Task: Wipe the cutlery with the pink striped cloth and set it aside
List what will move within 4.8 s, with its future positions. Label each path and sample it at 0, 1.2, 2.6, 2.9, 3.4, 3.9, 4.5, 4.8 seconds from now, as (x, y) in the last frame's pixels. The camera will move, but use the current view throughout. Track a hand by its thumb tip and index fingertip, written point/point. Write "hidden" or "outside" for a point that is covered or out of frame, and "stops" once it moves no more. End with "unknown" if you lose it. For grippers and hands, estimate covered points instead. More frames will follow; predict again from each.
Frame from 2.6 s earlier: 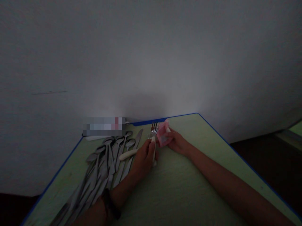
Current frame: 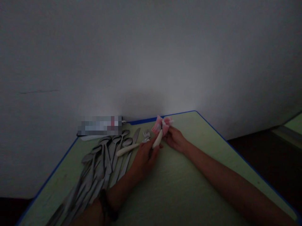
pink striped cloth: (161, 126) (163, 127) (159, 125) (154, 113) (147, 108) (139, 112) (137, 123) (143, 144)
cream-handled fork: (159, 137) (151, 136) (146, 126) (141, 116) (138, 122) (138, 123) (126, 115) (133, 124)
left hand: (159, 148)/(161, 136) (142, 142)/(147, 136) (130, 127)/(139, 132) (131, 120)/(132, 129) (133, 128)/(131, 139) (138, 132)/(138, 144) (123, 116)/(121, 123) (138, 135)/(135, 143)
right hand: (164, 127)/(163, 125) (165, 127)/(162, 125) (159, 125)/(157, 125) (153, 112)/(150, 112) (147, 108)/(146, 112) (141, 109)/(138, 114) (138, 123)/(132, 118) (142, 143)/(139, 145)

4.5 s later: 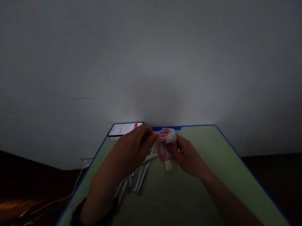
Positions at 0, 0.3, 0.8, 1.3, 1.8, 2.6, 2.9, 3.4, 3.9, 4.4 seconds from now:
pink striped cloth: (166, 143) (169, 162) (180, 173) (178, 166) (186, 173) (190, 173) stops
cream-handled fork: (157, 134) (163, 144) (172, 162) (171, 156) (169, 151) (215, 137) (215, 137) (221, 134) (222, 135) (223, 135)
left hand: (157, 137)/(152, 141) (167, 155)/(162, 160) (168, 153)/(167, 159) (174, 158)/(166, 164) (155, 138)/(153, 145) (184, 161)/(185, 157) (188, 165)/(190, 160) (190, 168)/(190, 168) (189, 167)/(189, 167) (187, 164)/(188, 163)
right hand: (167, 144)/(161, 136) (169, 162)/(165, 161) (184, 182)/(180, 178) (177, 168)/(175, 171) (188, 183)/(186, 167) (217, 143)/(219, 137) (217, 141)/(217, 138) (222, 139)/(223, 136) (222, 139)/(223, 136) (223, 139)/(229, 134)

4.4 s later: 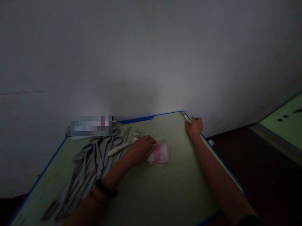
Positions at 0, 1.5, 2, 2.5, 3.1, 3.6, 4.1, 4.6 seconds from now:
pink striped cloth: (159, 154) (159, 127) (156, 127) (150, 130) (152, 134) (154, 132) (152, 135) (155, 128)
cream-handled fork: (137, 135) (144, 134) (146, 138) (146, 140) (150, 139) (148, 138) stops
left hand: (154, 146)/(157, 146) (146, 143)/(145, 143) (148, 145)/(147, 145) (150, 147)/(150, 146) (148, 148)/(151, 145) (149, 147)/(149, 149) (147, 145)/(149, 146) (148, 146)/(147, 151)
right hand: (188, 121)/(193, 117) (159, 129)/(160, 124) (158, 126)/(154, 126) (156, 129)/(155, 126) (156, 130)/(154, 127) (160, 125)/(155, 127) (158, 127)/(153, 129) (162, 123)/(158, 123)

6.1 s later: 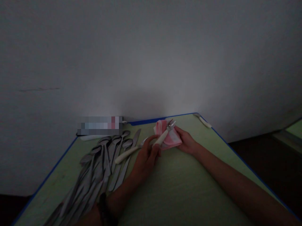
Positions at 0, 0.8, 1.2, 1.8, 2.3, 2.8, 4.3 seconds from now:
cream-handled fork: (164, 135) (167, 134) (166, 134) (166, 137) (167, 142) (165, 142) (171, 138)
left hand: (158, 145)/(159, 138) (162, 147)/(161, 147) (163, 148)/(159, 151) (165, 152)/(162, 159) (165, 155)/(166, 151) (163, 151)/(163, 160) (166, 153)/(163, 165)
right hand: (172, 127)/(166, 129) (172, 128)/(168, 131) (169, 135)/(165, 135) (169, 133)/(166, 134) (169, 133)/(169, 131) (169, 133)/(171, 127) (173, 134)/(170, 137)

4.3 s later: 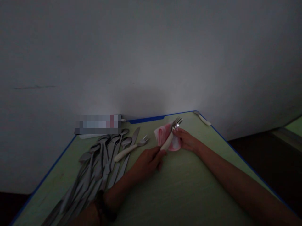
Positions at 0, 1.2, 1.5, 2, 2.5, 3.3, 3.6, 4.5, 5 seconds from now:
pink striped cloth: (168, 137) (165, 137) (165, 137) (165, 135) (165, 137) (166, 133) (167, 132) (167, 132) (160, 134)
cream-handled fork: (170, 136) (170, 135) (170, 135) (169, 133) (169, 134) (169, 137) (169, 137) (169, 137) (160, 137)
left hand: (165, 151)/(163, 163) (163, 148)/(161, 160) (163, 147)/(161, 160) (162, 148)/(162, 156) (163, 149)/(161, 155) (165, 152)/(163, 157) (165, 153)/(164, 163) (164, 153)/(164, 157) (158, 145)/(157, 142)
right hand: (172, 132)/(169, 135) (170, 143)/(167, 141) (169, 140)/(166, 141) (167, 136)/(165, 136) (168, 140)/(165, 139) (169, 129)/(167, 131) (169, 128)/(168, 130) (169, 127)/(167, 129) (163, 130)/(162, 130)

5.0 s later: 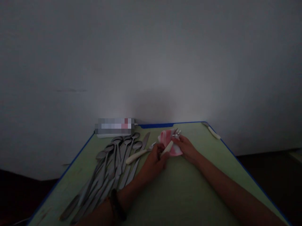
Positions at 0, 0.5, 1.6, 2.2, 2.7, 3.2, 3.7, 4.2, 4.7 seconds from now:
pink striped cloth: (170, 143) (169, 139) (169, 140) (174, 134) (172, 134) (175, 139) (178, 132) (176, 136) (177, 136)
cream-handled fork: (170, 145) (168, 142) (169, 145) (170, 142) (165, 139) (172, 143) (169, 142) (171, 144) (171, 145)
left hand: (168, 153)/(166, 150) (164, 148)/(165, 148) (170, 152)/(169, 157) (166, 150)/(168, 152) (164, 147)/(167, 151) (169, 151)/(172, 154) (166, 150)/(169, 152) (169, 152)/(172, 156) (169, 153)/(173, 157)
right hand: (173, 139)/(171, 138) (173, 143)/(170, 139) (172, 141)/(169, 140) (184, 128)/(176, 130) (180, 132)/(178, 131) (180, 132)/(175, 133) (182, 132)/(178, 130) (180, 130)/(174, 132) (181, 130)/(174, 130)

